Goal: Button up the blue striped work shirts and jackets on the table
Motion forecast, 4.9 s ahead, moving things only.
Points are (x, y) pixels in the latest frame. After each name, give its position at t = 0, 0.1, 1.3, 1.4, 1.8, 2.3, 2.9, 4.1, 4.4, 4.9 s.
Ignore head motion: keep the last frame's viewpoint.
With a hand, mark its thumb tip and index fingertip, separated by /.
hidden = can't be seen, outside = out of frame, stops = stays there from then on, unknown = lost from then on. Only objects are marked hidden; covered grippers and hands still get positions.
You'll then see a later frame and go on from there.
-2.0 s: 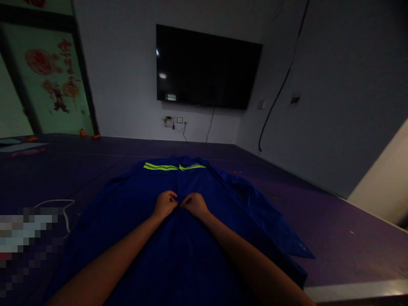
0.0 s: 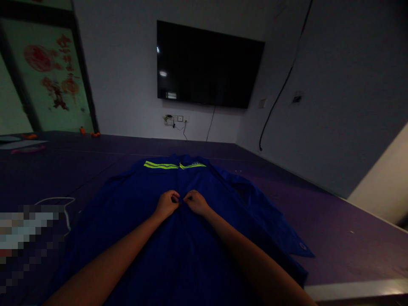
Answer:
left hand: (180, 204)/(180, 199) (180, 204)/(180, 199) (179, 199)/(181, 198) (179, 198)/(179, 198) (178, 214)/(177, 215) (177, 234)/(178, 234) (172, 223)/(171, 225) (183, 229)/(182, 232) (182, 230)/(182, 233) (177, 233)/(181, 232)
right hand: (185, 199)/(183, 202) (185, 199)/(183, 202) (186, 200)/(184, 200) (187, 198)/(185, 196) (186, 204)/(195, 215) (183, 245)/(195, 242) (183, 238)/(192, 236) (192, 237)/(191, 234) (190, 227)/(187, 231) (186, 234)/(185, 229)

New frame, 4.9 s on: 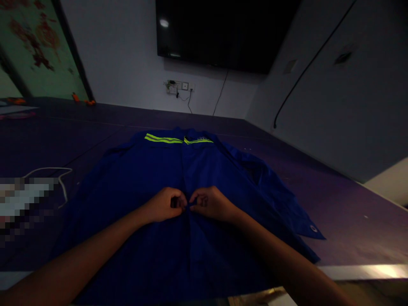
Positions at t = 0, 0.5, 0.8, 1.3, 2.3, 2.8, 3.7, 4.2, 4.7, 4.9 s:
right hand: (191, 211)/(190, 206) (194, 207)/(191, 208) (194, 209)/(185, 199) (193, 209)/(192, 207) stops

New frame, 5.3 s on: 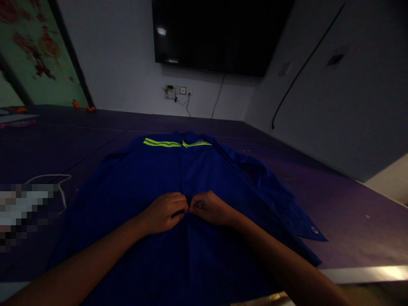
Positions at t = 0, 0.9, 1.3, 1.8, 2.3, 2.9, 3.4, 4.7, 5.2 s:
dark blue work jacket with neon stripes: (186, 196) (186, 197) (186, 197) (186, 197) (185, 199) (185, 204) stops
left hand: (183, 214)/(186, 216) (183, 215)/(185, 219) (184, 217)/(188, 220) (183, 219)/(189, 224) (180, 229)/(176, 229) (179, 269)/(192, 257) (186, 267)/(194, 278) (191, 262)/(193, 267) (189, 263)/(193, 267)
right hand: (189, 212)/(191, 213) (189, 210)/(191, 212) (191, 210)/(194, 213) (190, 210)/(195, 214) (200, 204)/(199, 208) (206, 273)/(199, 274) (207, 268)/(204, 274) (212, 261)/(209, 268) (213, 266)/(203, 276)

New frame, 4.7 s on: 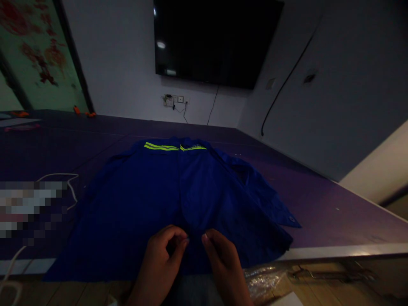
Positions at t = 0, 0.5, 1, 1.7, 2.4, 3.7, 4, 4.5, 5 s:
left hand: (188, 238)/(189, 243) (186, 238)/(189, 243) (181, 245)/(189, 244) (180, 243)/(186, 237) (179, 245)/(185, 246) (180, 249)/(186, 241) (182, 248)/(187, 241) (165, 264)/(169, 238) (157, 214)/(159, 198)
right hand: (204, 238)/(202, 246) (205, 239)/(197, 250) (194, 245)/(191, 248) (194, 251)/(192, 255) (191, 250)/(189, 255) (189, 240)/(189, 237) (190, 240)/(188, 237) (206, 267)/(204, 242) (222, 240)/(215, 241)

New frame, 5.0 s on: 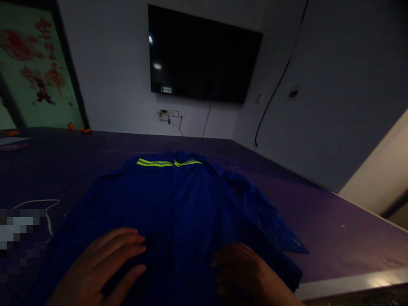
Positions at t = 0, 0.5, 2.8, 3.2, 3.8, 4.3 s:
dark blue work jacket with neon stripes: (175, 215) (175, 215) (371, 186) (266, 197) (296, 207) (296, 207)
left hand: (141, 254)/(145, 230) (147, 141)/(128, 131) (268, 117)/(266, 127) (232, 165)/(227, 158) unknown
right hand: (219, 283)/(211, 285) (202, 154)/(203, 152) unknown

